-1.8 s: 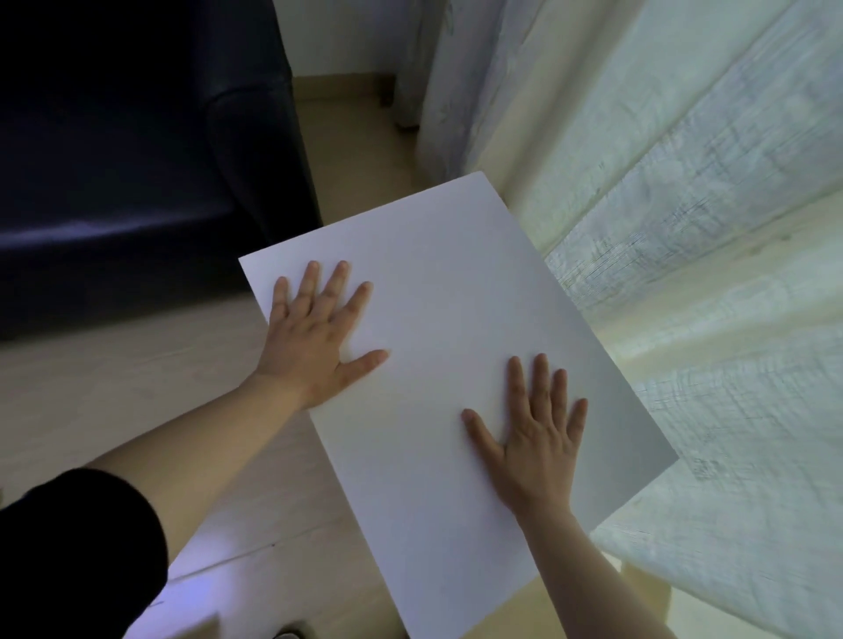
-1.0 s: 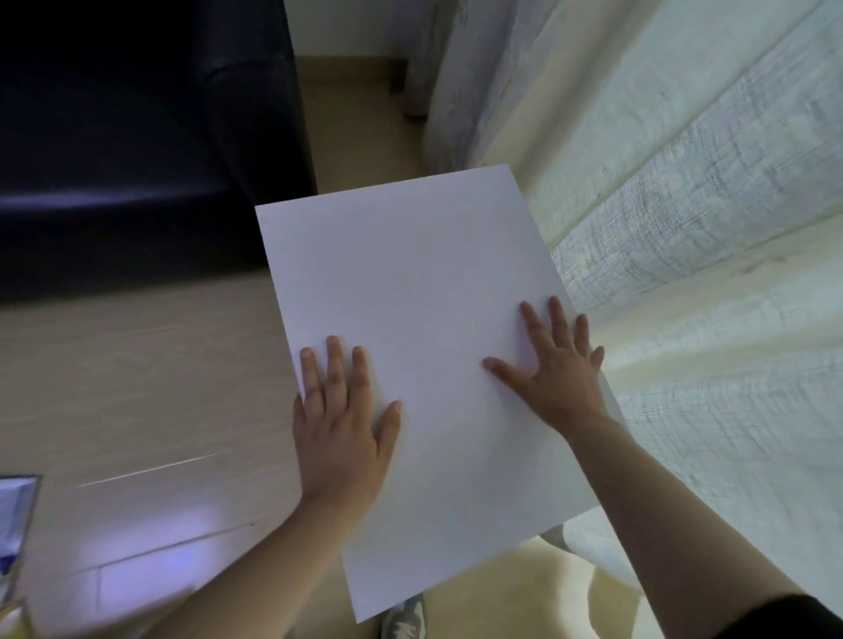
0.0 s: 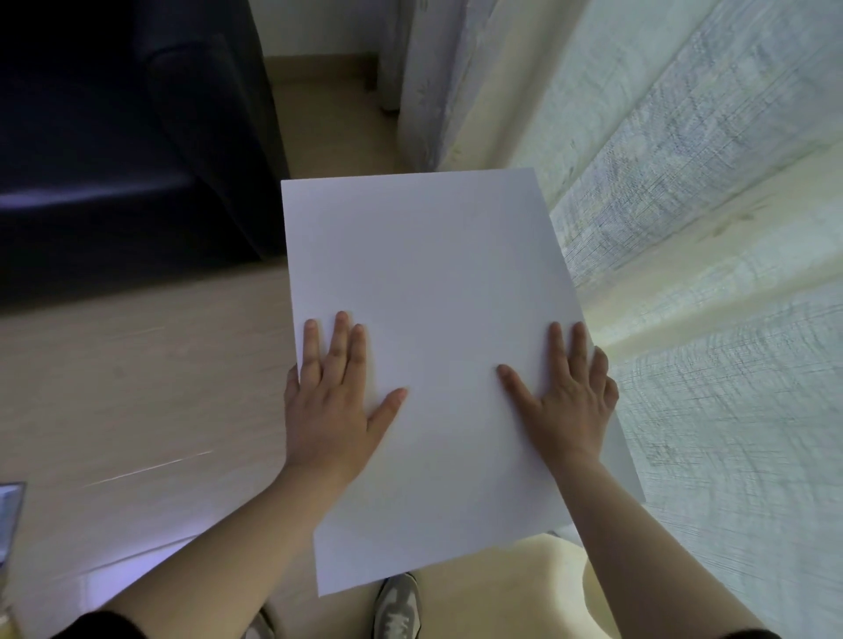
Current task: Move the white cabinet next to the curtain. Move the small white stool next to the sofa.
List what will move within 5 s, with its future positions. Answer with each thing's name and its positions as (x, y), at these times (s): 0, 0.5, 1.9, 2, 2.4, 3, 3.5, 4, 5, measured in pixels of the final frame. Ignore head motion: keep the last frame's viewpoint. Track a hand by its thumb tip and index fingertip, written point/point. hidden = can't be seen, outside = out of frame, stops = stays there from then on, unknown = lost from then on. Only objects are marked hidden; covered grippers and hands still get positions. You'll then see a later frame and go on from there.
white cabinet: (441, 345) (446, 355) (450, 353) (450, 353) (450, 353) (450, 353) (456, 350) (469, 353) (437, 262)

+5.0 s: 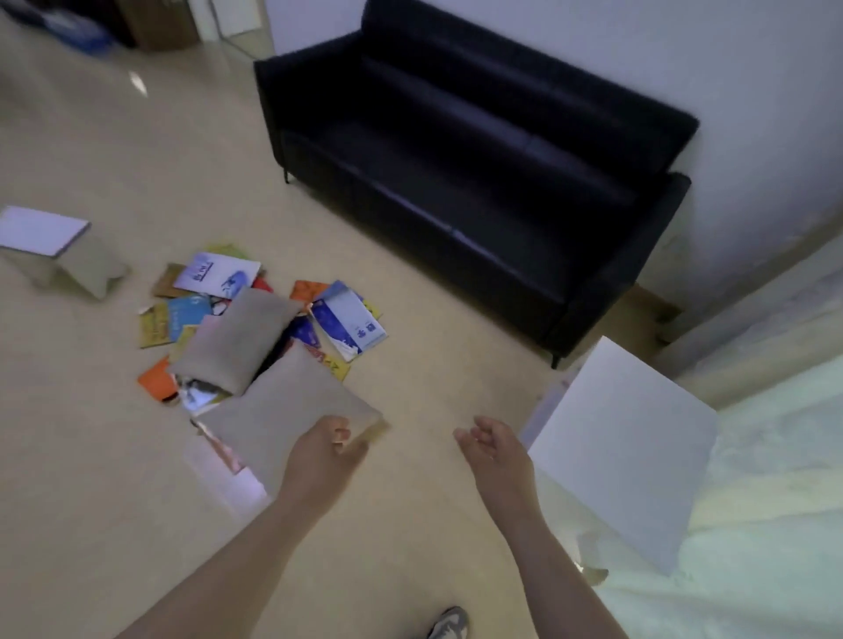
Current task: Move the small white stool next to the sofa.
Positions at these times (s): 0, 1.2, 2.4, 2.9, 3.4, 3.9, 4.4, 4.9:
small white stool: (50, 240) (50, 240) (50, 240) (50, 240) (50, 240) (50, 240) (50, 240) (30, 247)
left hand: (367, 437)/(349, 424) outside outside outside outside outside (1, 201)/(16, 200) (23, 220)/(27, 219)
right hand: (456, 429)/(470, 419) outside/(24, 281) outside outside outside outside outside (6, 238)/(8, 245)

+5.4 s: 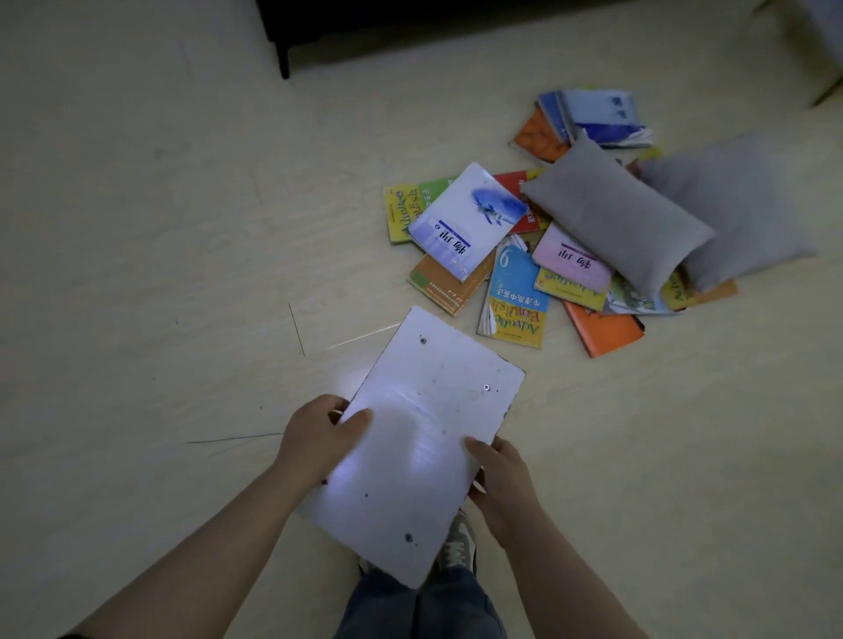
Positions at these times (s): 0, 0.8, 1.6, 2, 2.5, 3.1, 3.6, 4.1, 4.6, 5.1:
small white stool: (414, 441) hidden hidden hidden hidden hidden outside outside outside outside

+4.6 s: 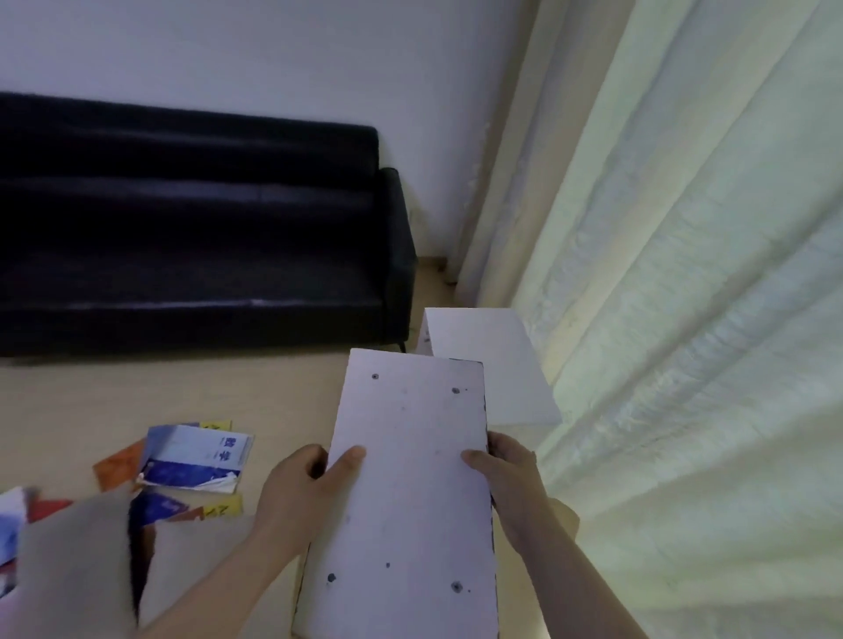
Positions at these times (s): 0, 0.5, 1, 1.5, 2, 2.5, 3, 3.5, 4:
small white stool: (404, 481) (328, 372) (285, 347) (267, 362) (276, 389) (273, 393) (270, 401) (264, 400) (263, 401)
left hand: (354, 444)/(310, 475) (285, 351)/(259, 375) (249, 333)/(236, 350) (237, 356)/(235, 365) (249, 385)/(247, 395) (246, 390)/(247, 398) (246, 398)/(243, 409) (241, 399)/(237, 409) (245, 399)/(233, 402)
right hand: (463, 464)/(458, 460) (372, 352)/(363, 352) (320, 328)/(317, 327) (298, 352)/(293, 350) (300, 377)/(296, 375) (296, 384)/(294, 382) (293, 391)/(291, 390) (284, 392)/(280, 388) (289, 393)/(299, 386)

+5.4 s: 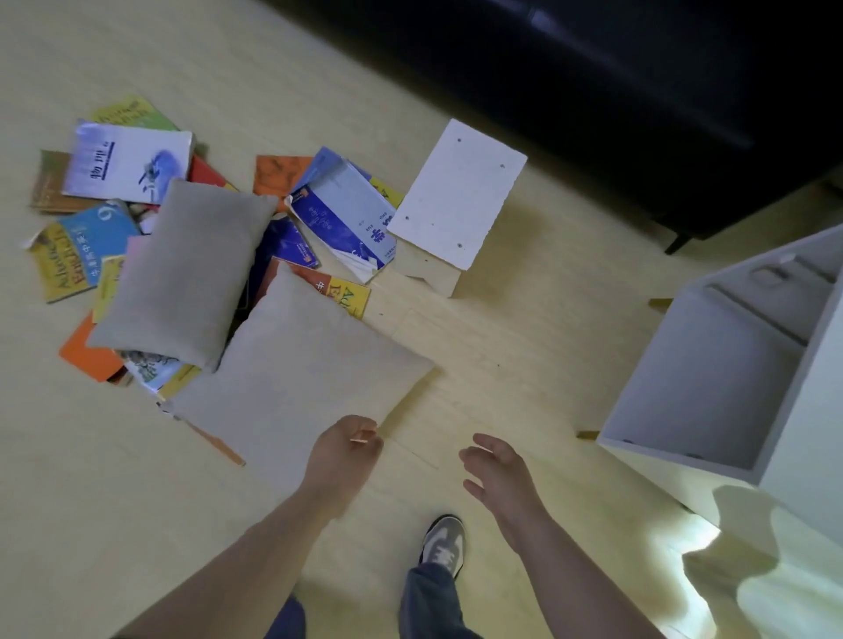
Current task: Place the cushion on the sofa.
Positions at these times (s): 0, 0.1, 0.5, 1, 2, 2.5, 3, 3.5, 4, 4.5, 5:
square beige cushion: (296, 389) (296, 389) (296, 389) (296, 389) (317, 400) (308, 406) (297, 402) (232, 348) hidden hidden hidden
left hand: (374, 438)/(377, 425) (356, 430)/(360, 418) (259, 384)/(266, 373) (295, 356)/(300, 330) (332, 348)/(341, 306) (317, 363)/(335, 324) (283, 382)/(273, 356) (129, 325)/(138, 246) unknown
right hand: (461, 454)/(467, 439) (439, 449)/(449, 434) (341, 425)/(369, 415) (333, 382)/(373, 364) (345, 367)/(383, 332) (329, 378)/(349, 366) (297, 399)/(322, 382) (175, 363)/(251, 321) unknown

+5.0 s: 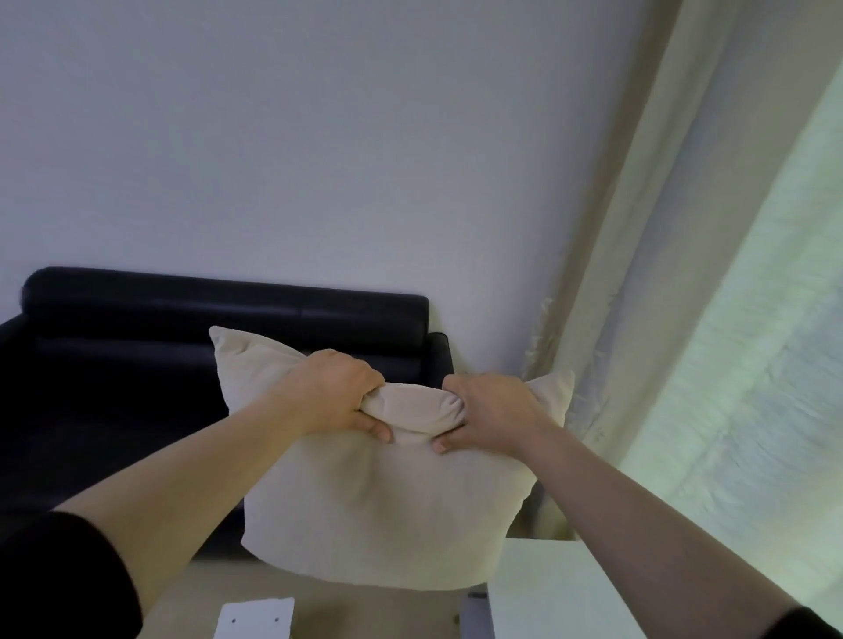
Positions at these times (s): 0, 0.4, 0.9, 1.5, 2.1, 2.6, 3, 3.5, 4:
square beige cushion: (389, 481) (398, 390) (414, 344) (377, 328) (356, 325) (370, 337) (377, 343) (377, 342) (374, 327)
left hand: (393, 434)/(364, 402) (401, 372)/(385, 352) (413, 329)/(397, 319) (376, 317)/(362, 312) (356, 320)/(349, 320) (370, 334)/(361, 335) (377, 342)/(367, 340) (372, 335)/(367, 330) (366, 323)/(362, 316)
right hand: (433, 443)/(455, 406) (426, 376)/(444, 352) (431, 337)/(443, 319) (394, 321)/(401, 309) (371, 319)/(377, 316) (386, 332)/(390, 332) (392, 340)/(396, 339) (393, 335)/(395, 333) (391, 325)/(395, 318)

